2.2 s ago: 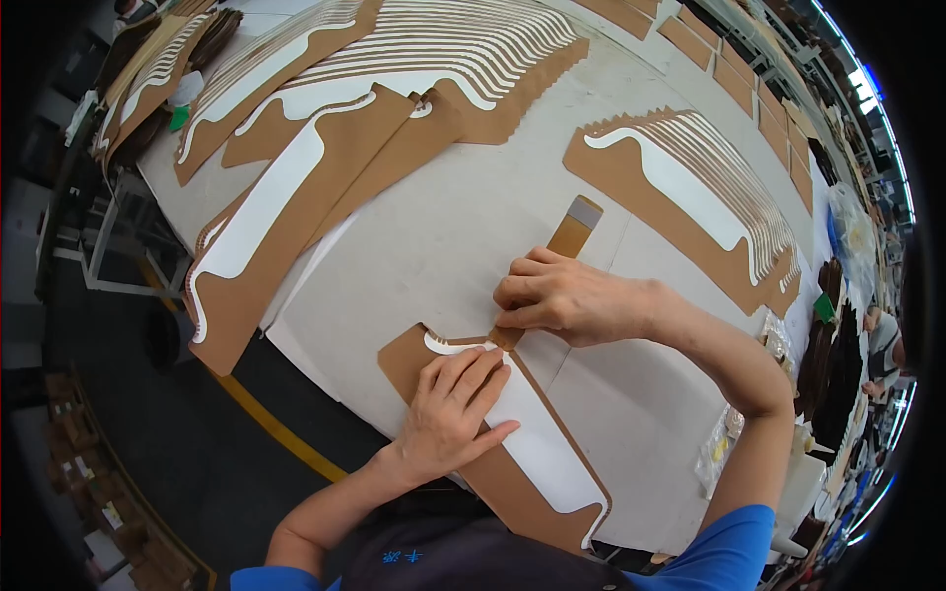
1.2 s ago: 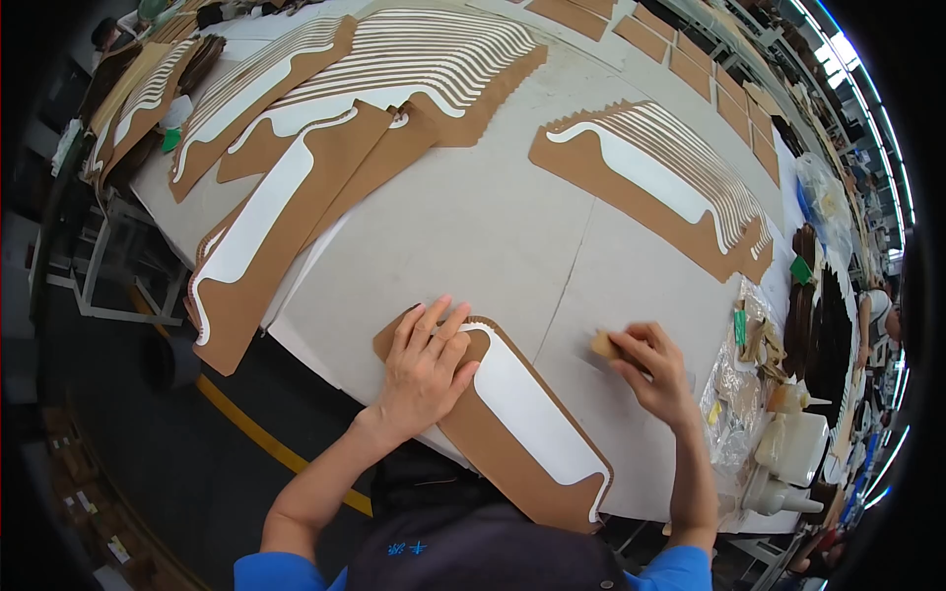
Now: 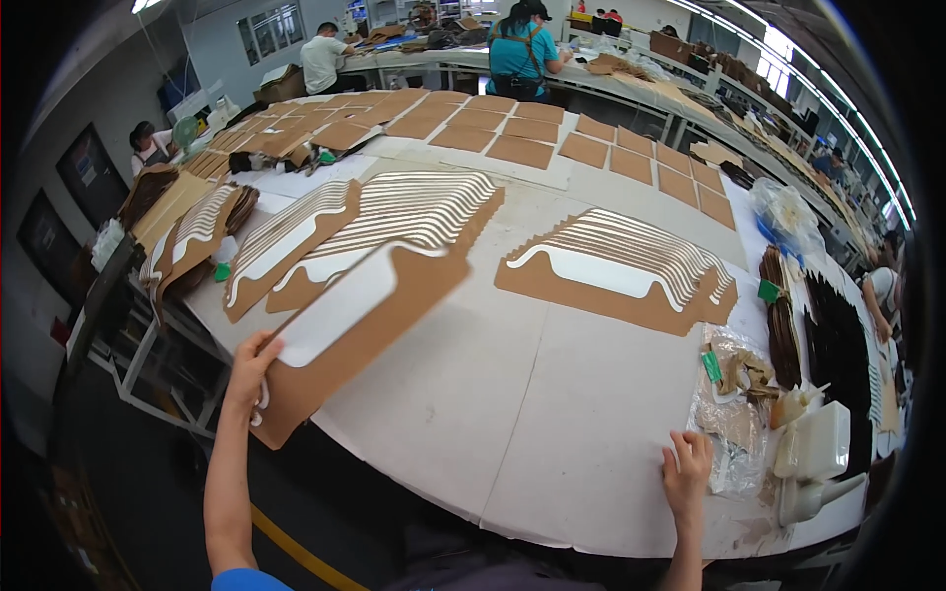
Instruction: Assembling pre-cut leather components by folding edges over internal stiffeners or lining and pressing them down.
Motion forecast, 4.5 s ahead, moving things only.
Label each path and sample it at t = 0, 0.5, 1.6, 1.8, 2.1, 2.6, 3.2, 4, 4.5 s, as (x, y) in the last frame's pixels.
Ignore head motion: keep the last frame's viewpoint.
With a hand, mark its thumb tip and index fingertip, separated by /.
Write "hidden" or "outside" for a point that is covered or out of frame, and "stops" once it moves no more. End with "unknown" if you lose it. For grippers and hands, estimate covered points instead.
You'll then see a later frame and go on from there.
brown leather panel with white stiffener: (349, 328) (320, 333) stops
brown leather panel with white stiffener: (597, 287) (597, 291) (568, 436) (529, 451) (516, 437) (521, 445) (524, 448) (519, 440) (518, 449)
left hand: (284, 343)/(290, 342) (462, 333)/(461, 327) (526, 365)/(534, 392) (485, 422)/(504, 409) (488, 408)/(501, 394) (602, 438)/(603, 436) (602, 443)/(606, 447) (578, 445)/(590, 436) (411, 421)/(405, 394)
right hand: (666, 453)/(672, 436) (542, 308)/(541, 307) (512, 463)/(512, 444) (527, 439)/(539, 405) (617, 438)/(613, 429) (616, 454)/(616, 446) (616, 458)/(613, 451) (607, 463)/(606, 435) (645, 488)/(638, 471)

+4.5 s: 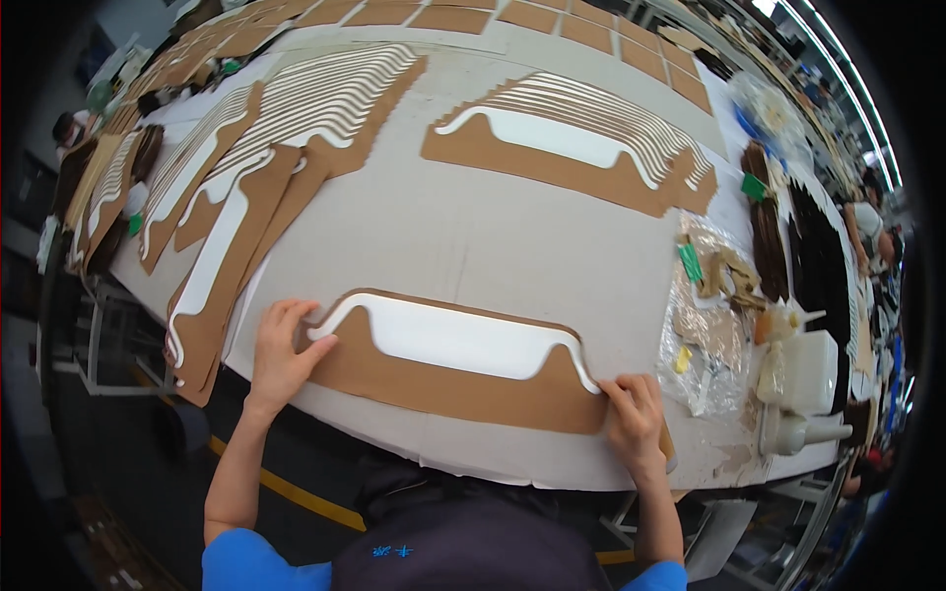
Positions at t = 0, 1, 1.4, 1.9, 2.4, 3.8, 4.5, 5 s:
flat wooden folding tool with grey taped end: (667, 442) (667, 442) (667, 442) (667, 442) hidden (596, 421) (599, 401) (594, 367)
brown leather panel with white stiffener: (455, 366) (449, 379) (447, 381) (464, 382) (462, 385) (406, 366) stops
left hand: (332, 340)/(320, 309) (353, 352)/(347, 338) (354, 349)/(349, 331) (350, 353)/(352, 329) (349, 351)/(350, 330) (510, 428)/(520, 402) (507, 441)/(521, 405) (506, 442)/(518, 400)
right hand: (619, 406)/(610, 386) (373, 323)/(368, 321) (389, 326)/(367, 331) (417, 310)/(387, 317) (411, 334)/(361, 328) (569, 435)/(555, 411) (573, 427)/(556, 397) (573, 405)/(552, 378)

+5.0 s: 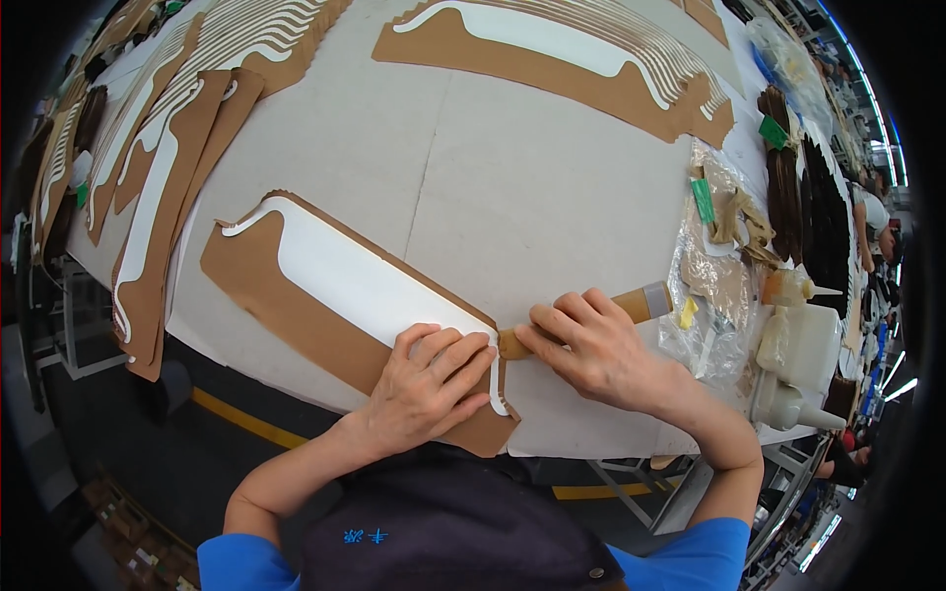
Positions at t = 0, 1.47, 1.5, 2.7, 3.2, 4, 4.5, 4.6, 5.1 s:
flat wooden folding tool with grey taped end: (584, 321) (493, 222) (487, 219) (232, 137) (265, 180) (231, 154) (214, 156) (214, 159) (339, 169)
brown leather panel with white stiffener: (352, 315) (346, 322) (345, 321) (319, 310) (348, 354) stops
left hand: (477, 398)/(490, 352) (426, 350)/(419, 314) (415, 343)/(412, 310) (343, 283)/(305, 239) (375, 334)/(335, 289) (370, 333)/(326, 282) (363, 330)/(323, 284) (362, 330)/(323, 285) (342, 308)/(313, 282)
right hand: (555, 359)/(530, 326) (499, 294)/(468, 284) (494, 291)/(464, 282) (341, 182)/(314, 190) (387, 228)/(344, 236) (339, 223)/(325, 231) (310, 236)/(314, 234) (305, 241)/(303, 240) (440, 220)/(407, 195)

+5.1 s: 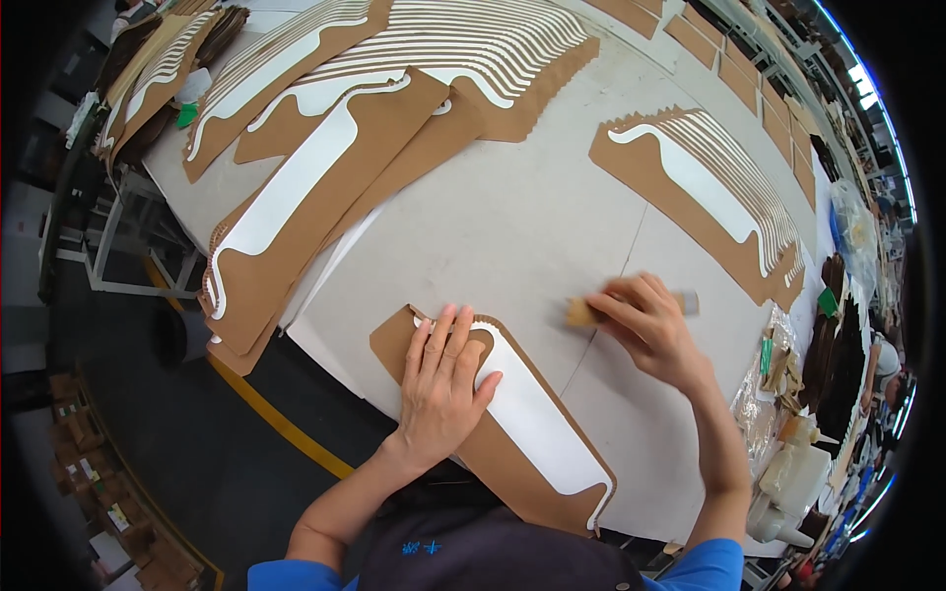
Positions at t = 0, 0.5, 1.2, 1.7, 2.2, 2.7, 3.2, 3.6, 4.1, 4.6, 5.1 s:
flat wooden folding tool with grey taped end: (630, 307) (690, 478) (707, 498) stops
brown leather panel with white stiffener: (503, 423) (513, 438) (511, 440) (289, 180) (310, 185) stops
brown leather panel with white stiffener: (693, 204) (693, 204) (693, 204) (693, 204) (683, 198) (865, 292) (627, 447) (565, 400) (564, 406) (570, 414) (577, 420)
left hand: (495, 374)/(480, 345) (475, 360)/(466, 345) (479, 375)/(476, 358) (236, 177)/(231, 169) (592, 201)/(594, 190) (625, 197)/(633, 168) (607, 293)/(593, 327) (523, 335)/(542, 318) (635, 422)/(640, 420) (635, 423)/(638, 424) (623, 410)/(636, 428)
right hand: (607, 332)/(596, 305) (679, 477)/(693, 459) (629, 461)/(653, 434) (637, 431)/(646, 413) (622, 194)/(622, 191) (890, 342)/(892, 331) (564, 473)/(585, 451) (649, 427)/(650, 413) (638, 438)/(641, 433) (638, 434)/(639, 432) (633, 454)/(636, 440)

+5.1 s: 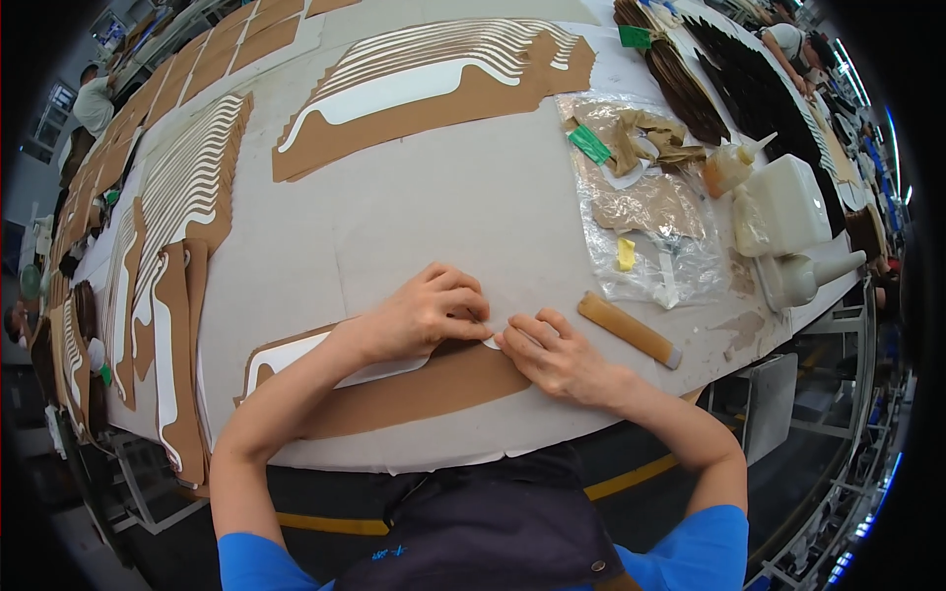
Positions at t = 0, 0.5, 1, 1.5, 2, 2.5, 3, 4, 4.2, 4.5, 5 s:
brown leather panel with white stiffener: (384, 380) (366, 376) (350, 386) (367, 387) (368, 416) (343, 409) (348, 401) (353, 399) (355, 395) (361, 395) (356, 401)
left hand: (463, 330)/(488, 334) (447, 332)/(465, 309) (382, 363)/(383, 337) (283, 395)/(263, 387) (307, 402)/(295, 401) (275, 393)/(259, 380) (289, 404)/(275, 393) (288, 404)/(269, 382) (288, 404)/(269, 383) (289, 406)/(270, 384) (267, 394)/(262, 385)
right hand: (526, 355)/(506, 344) (495, 337)/(475, 307) (523, 359)/(501, 328) (560, 338)/(539, 326) (340, 373)/(304, 366) (301, 378)/(294, 377) (299, 366)/(290, 369) (305, 351)/(280, 369) (309, 338)/(290, 355) (326, 340)/(292, 363) (309, 370)/(275, 388)

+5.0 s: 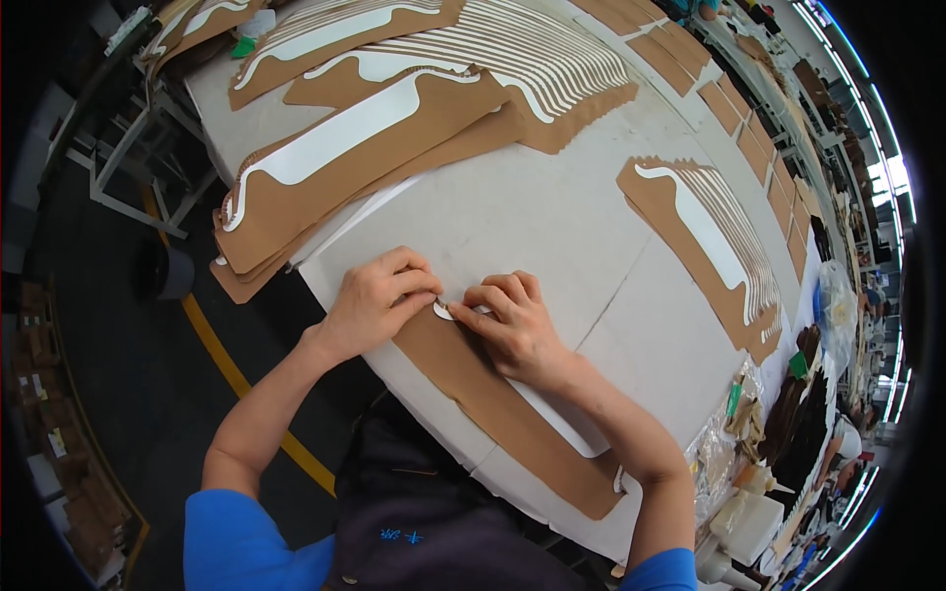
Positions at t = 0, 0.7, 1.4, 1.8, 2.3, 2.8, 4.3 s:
flat wooden folding tool with grey taped end: hidden hidden hidden (646, 502) (636, 472) (629, 480) (643, 413)
brown leather panel with white stiffener: (517, 403) (520, 402) (521, 400) (518, 380) (507, 375) (493, 375) (482, 375)
left hand: (426, 296)/(434, 286) (427, 293)/(430, 292) (412, 272)/(416, 268) (531, 311)/(540, 299) (562, 445)/(580, 432) (548, 460)/(577, 440) (541, 460)/(563, 428)
right hand: (482, 325)/(448, 306) (482, 332)/(448, 304) (644, 411)/(658, 387) (631, 502)/(654, 489) (602, 472)/(612, 449) (589, 478)/(602, 458) (604, 440)/(598, 423)

